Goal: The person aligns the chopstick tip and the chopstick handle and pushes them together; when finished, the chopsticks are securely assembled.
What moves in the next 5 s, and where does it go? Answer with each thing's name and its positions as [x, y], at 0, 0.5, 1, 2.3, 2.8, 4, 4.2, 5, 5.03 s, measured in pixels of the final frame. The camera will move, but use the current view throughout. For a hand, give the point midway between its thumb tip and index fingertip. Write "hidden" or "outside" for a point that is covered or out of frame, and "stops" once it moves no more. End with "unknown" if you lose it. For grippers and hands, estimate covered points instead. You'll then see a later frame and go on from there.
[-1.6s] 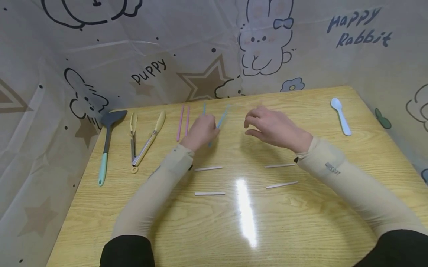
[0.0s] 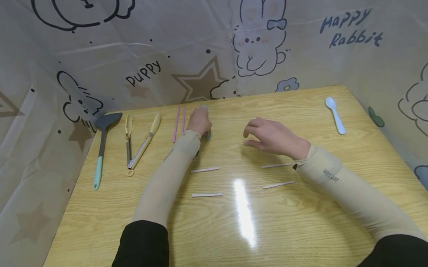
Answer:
white chopstick handle: [205, 170] [205, 170] [205, 170] [209, 172] [210, 172] [221, 164] [225, 162] [229, 162] [229, 162]
white chopstick tip: [277, 165] [277, 165] [277, 165] [269, 167] [269, 170] [253, 158] [249, 159] [243, 160] [243, 160]
left hand: [207, 121] [211, 123] [222, 141] [207, 171] [206, 171] [217, 162] [220, 161] [225, 161] [226, 161]
right hand: [244, 142] [247, 141] [257, 153] [268, 169] [269, 169] [256, 157] [252, 158] stops

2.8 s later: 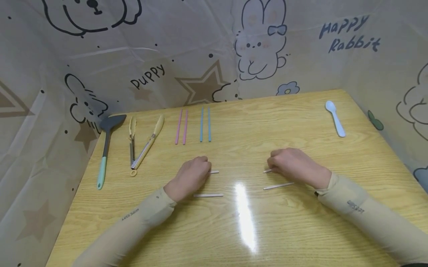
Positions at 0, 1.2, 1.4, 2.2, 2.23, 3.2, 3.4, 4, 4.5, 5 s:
white chopstick handle: [212, 172] [222, 164] [226, 162] [230, 163] [230, 163] [234, 163] [235, 163] [235, 161] [231, 143] [224, 131]
white chopstick tip: [270, 171] [254, 159] [249, 159] [244, 161] [244, 161] [242, 162] [243, 161] [244, 158] [242, 127] [225, 111]
left hand: [207, 172] [218, 163] [222, 161] [227, 161] [227, 161] [224, 163] [225, 163] [226, 162] [226, 149] [223, 129]
right hand: [269, 170] [257, 158] [253, 158] [250, 160] [250, 160] [252, 159] [254, 158] [251, 155] [251, 151] [250, 157]

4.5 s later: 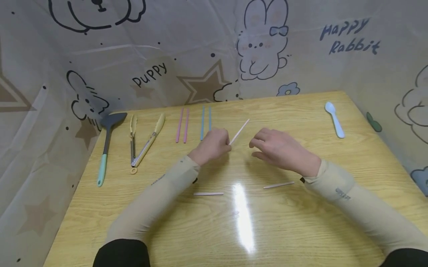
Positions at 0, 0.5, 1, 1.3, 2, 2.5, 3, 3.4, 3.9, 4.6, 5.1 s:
white chopstick handle: [232, 142] [225, 129] stops
white chopstick tip: [243, 126] [227, 110] [224, 110] stops
white chopstick handle: [209, 194] [209, 194] [209, 194] [209, 194] [209, 194] [209, 194] [209, 194] [215, 193] [218, 187] [221, 171] [228, 169]
white chopstick tip: [278, 185] [278, 185] [278, 185] [278, 185] [278, 185] [278, 185] [278, 185] [270, 183] [263, 177] [255, 164] [246, 165]
left hand: [227, 148] [224, 129] [225, 123] [224, 122] [224, 123] [233, 138] [219, 179] [215, 190] [215, 184] [220, 169] [226, 166]
right hand: [252, 150] [251, 156] stops

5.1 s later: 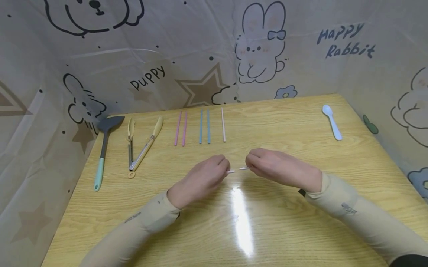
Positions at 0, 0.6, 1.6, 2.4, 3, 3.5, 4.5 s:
white chopstick handle: [228, 172] [232, 171] [236, 172] [237, 170] [237, 167] [237, 164] [235, 140]
white chopstick tip: [246, 168] [244, 169] [244, 171] [244, 168] [244, 165] [243, 162] [244, 126]
left hand: [226, 169] [228, 168] [224, 170] [225, 168] [225, 165] [226, 164] [232, 146]
right hand: [251, 166] [250, 167] [250, 168] [250, 167] [252, 162] [255, 160] [248, 153]

